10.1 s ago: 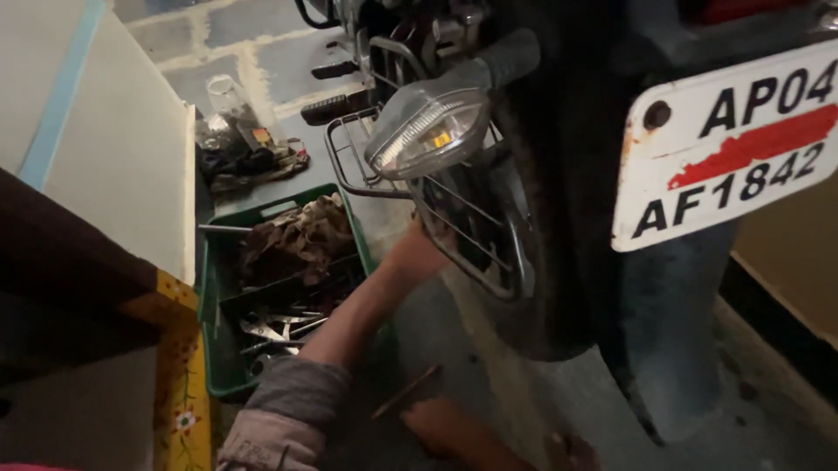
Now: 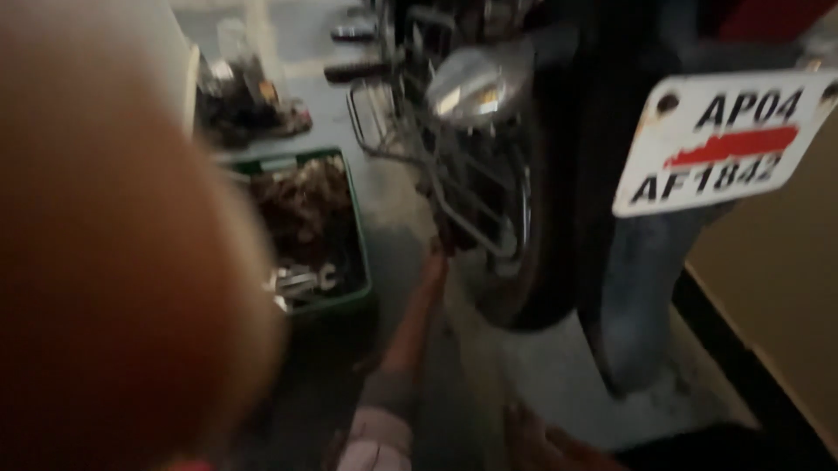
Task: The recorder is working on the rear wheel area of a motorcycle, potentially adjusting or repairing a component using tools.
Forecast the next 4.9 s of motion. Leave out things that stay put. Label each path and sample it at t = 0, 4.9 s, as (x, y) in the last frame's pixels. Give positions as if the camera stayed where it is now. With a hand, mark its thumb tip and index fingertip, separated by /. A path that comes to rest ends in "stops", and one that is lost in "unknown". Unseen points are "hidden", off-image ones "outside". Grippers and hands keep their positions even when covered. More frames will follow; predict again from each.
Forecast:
left hand: (446, 234)/(448, 232) (415, 224)/(423, 214)

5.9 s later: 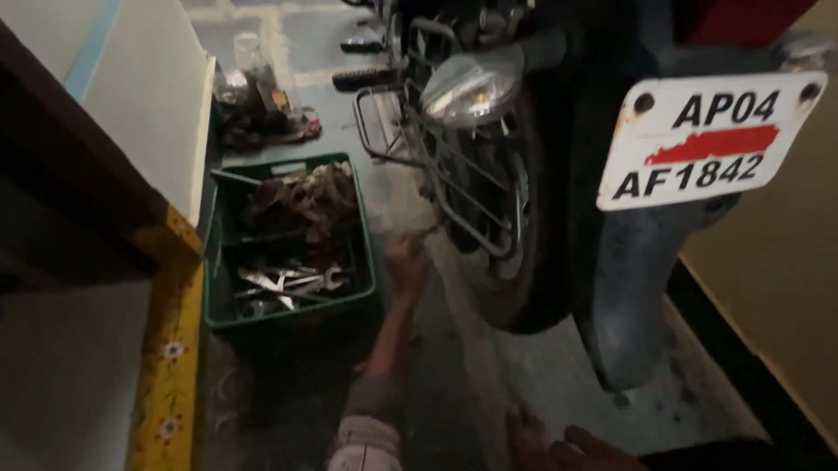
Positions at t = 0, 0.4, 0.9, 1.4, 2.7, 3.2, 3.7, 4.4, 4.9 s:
small metal spanner: (422, 234) (430, 227) (435, 244) (426, 237) (432, 244) (419, 229) (426, 195) (429, 228) (438, 238)
left hand: (418, 246)/(419, 235) (417, 236)/(426, 226) (438, 243)/(438, 233) (416, 239)/(421, 246) (425, 250)/(428, 236) (411, 228)/(417, 231) (424, 209)/(426, 203) (422, 233)/(427, 225) (444, 234)/(441, 227)
right hand: (544, 467)/(529, 440) outside/(510, 454) outside/(520, 464) (543, 458)/(523, 438) outside/(536, 470) outside outside/(500, 449) outside/(510, 465) outside/(513, 463)

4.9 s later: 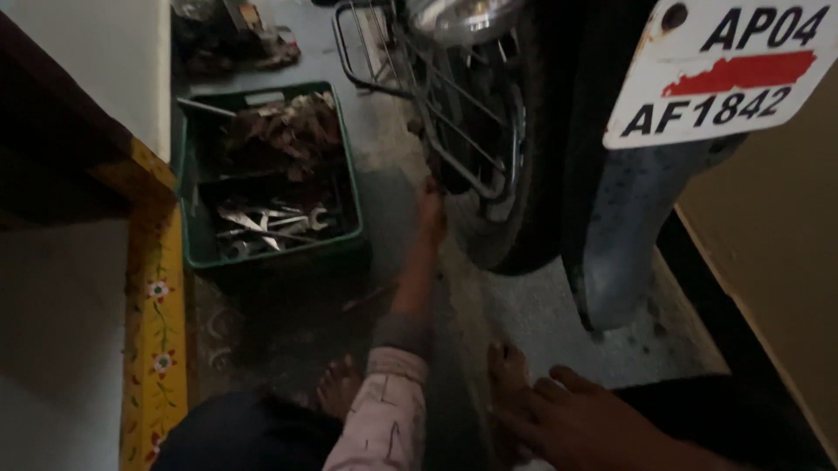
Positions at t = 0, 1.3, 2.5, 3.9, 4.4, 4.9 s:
small metal spanner: (431, 186) (416, 181) hidden (415, 196) (419, 171) hidden
left hand: (437, 181)/(434, 174) (409, 188)/(410, 184) (426, 162)/(432, 157) (408, 204)/(409, 211) (410, 176)/(410, 171) (418, 158)/(416, 171)

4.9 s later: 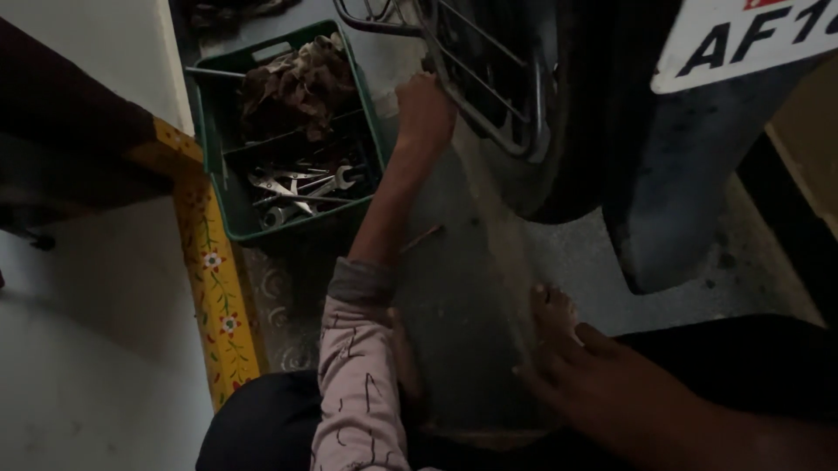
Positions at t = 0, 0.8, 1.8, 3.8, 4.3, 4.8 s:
small metal spanner: hidden hidden (468, 132) (451, 146) (450, 171) hidden
left hand: (438, 98)/(436, 114) (454, 98)/(447, 111) (472, 132)/(477, 138) (470, 133)/(466, 141) (452, 163)/(455, 158) (429, 119)/(426, 113)
right hand: (563, 412)/(518, 373) (557, 397)/(519, 366) (555, 364)/(552, 329) unknown

